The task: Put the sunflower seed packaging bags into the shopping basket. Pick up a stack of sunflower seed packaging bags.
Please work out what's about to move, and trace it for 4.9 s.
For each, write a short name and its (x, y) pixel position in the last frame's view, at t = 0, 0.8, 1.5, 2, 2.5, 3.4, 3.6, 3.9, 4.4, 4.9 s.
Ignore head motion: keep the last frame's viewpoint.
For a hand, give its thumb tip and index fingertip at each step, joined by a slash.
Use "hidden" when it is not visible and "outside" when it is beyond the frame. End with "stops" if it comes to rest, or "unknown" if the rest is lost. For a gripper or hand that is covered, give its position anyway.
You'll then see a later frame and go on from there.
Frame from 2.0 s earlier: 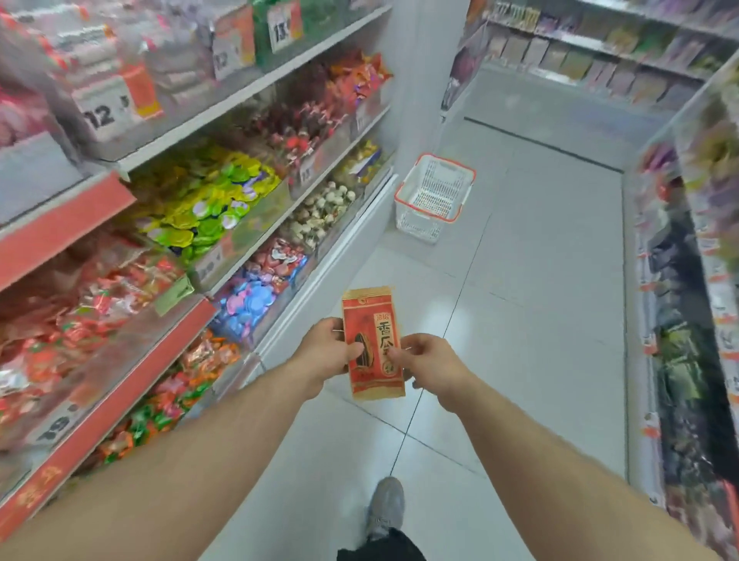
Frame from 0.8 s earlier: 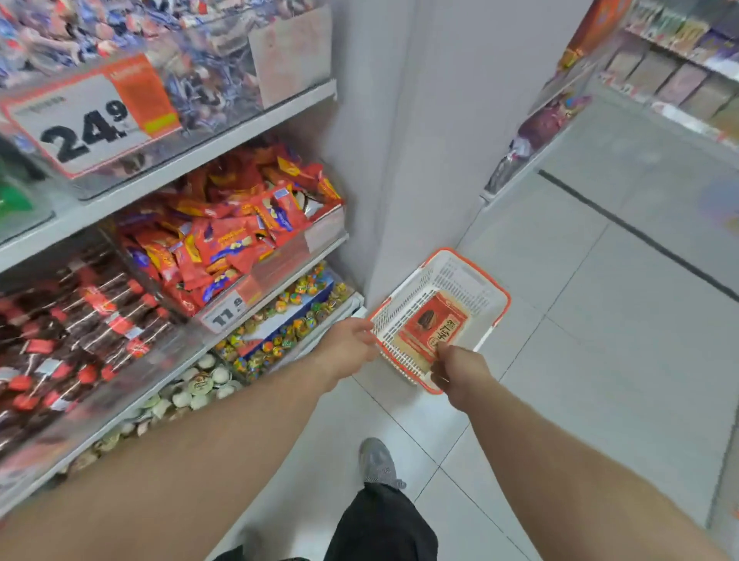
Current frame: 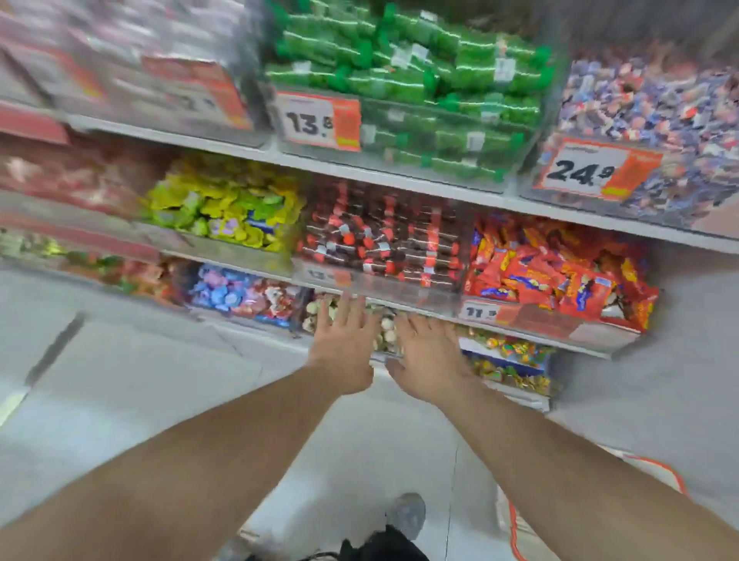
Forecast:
left hand: (370, 361)/(375, 306) outside outside outside outside outside outside outside outside outside
right hand: (386, 356)/(398, 319) outside outside outside outside outside outside outside outside outside

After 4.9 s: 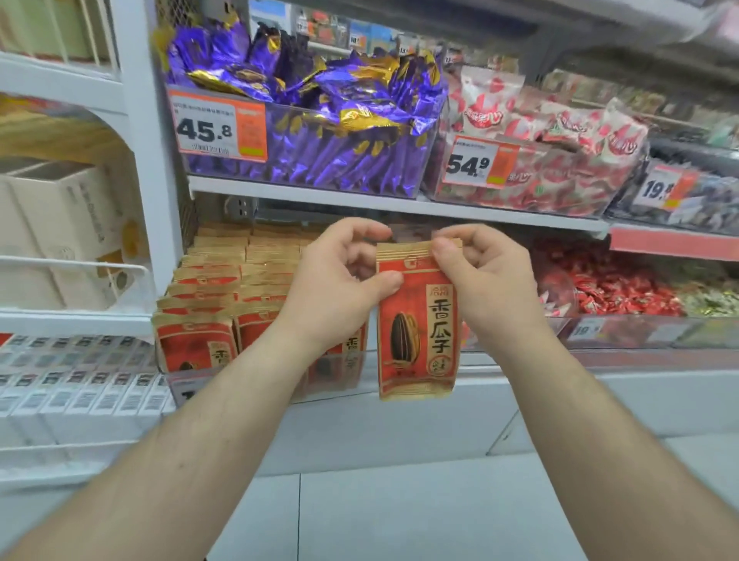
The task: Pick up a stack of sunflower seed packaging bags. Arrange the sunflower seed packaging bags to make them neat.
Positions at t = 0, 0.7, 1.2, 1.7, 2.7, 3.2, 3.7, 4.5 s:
stack of red sunflower seed bags: (417, 320) (398, 380) (394, 377) (401, 371) (401, 388) (401, 379) (412, 381) (409, 379)
left hand: (398, 277)/(392, 236) (387, 332)/(379, 314) (376, 326)/(365, 308) (401, 316)/(365, 316) (400, 346)/(399, 318) (393, 337)/(386, 340) (387, 352)/(382, 353) (381, 343)/(377, 344)
right hand: (433, 240)/(434, 240) (429, 324)/(413, 340) (423, 362)/(405, 365) (393, 440)/(388, 366) (413, 467)/(420, 410) (404, 451)/(432, 406) (430, 367)/(447, 357) (424, 399)/(424, 365)

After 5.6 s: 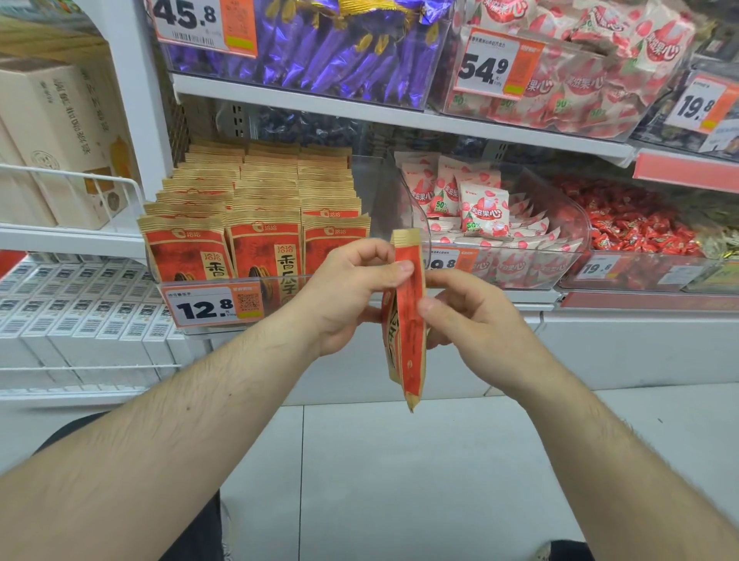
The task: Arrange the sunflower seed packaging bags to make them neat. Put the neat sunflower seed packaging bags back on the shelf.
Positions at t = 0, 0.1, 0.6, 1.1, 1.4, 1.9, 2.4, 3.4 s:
stack of red sunflower seed bags: (406, 319) (401, 308) (397, 306) (416, 302) (431, 266) (399, 248) (374, 235) (377, 238)
clear plastic bin of sunflower seed bags: (281, 241) (281, 241) (281, 241) (281, 241) (281, 241) (287, 239) (289, 207) (294, 209)
left hand: (415, 267)/(405, 269) (404, 256)/(403, 249) (400, 254)/(402, 249) (388, 281)/(395, 283) (362, 292)/(351, 264) (259, 334)/(280, 286) (273, 250)/(280, 222) (277, 275)/(286, 245)
right hand: (408, 304)/(403, 286) (405, 353)/(407, 301) (402, 378)/(422, 334) (416, 313)/(459, 255) (448, 259)/(445, 248) (409, 230)/(399, 225) (384, 248)/(382, 235) (387, 234)/(385, 237)

